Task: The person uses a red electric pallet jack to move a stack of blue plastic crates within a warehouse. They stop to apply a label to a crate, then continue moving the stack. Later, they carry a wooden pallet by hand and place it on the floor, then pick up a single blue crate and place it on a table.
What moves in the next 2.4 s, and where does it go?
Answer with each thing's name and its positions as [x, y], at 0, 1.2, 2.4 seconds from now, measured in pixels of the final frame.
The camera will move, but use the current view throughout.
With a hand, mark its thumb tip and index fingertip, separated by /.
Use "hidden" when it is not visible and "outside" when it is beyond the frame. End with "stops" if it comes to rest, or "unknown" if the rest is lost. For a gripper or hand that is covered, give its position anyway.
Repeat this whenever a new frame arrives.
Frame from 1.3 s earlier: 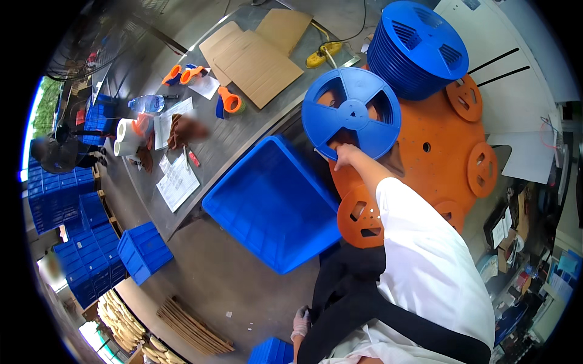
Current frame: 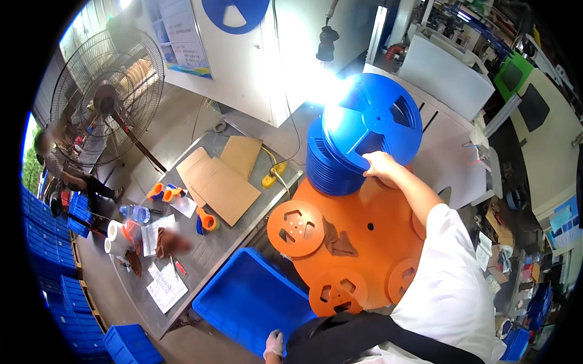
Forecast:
blue plastic reel: [373, 121] [350, 130] [348, 129]
left hand: [282, 333]/[279, 331] [283, 348]/[279, 346] [301, 274]/[299, 273]
right hand: [366, 176]/[363, 163] [344, 167]/[343, 146] [392, 266]/[397, 258]

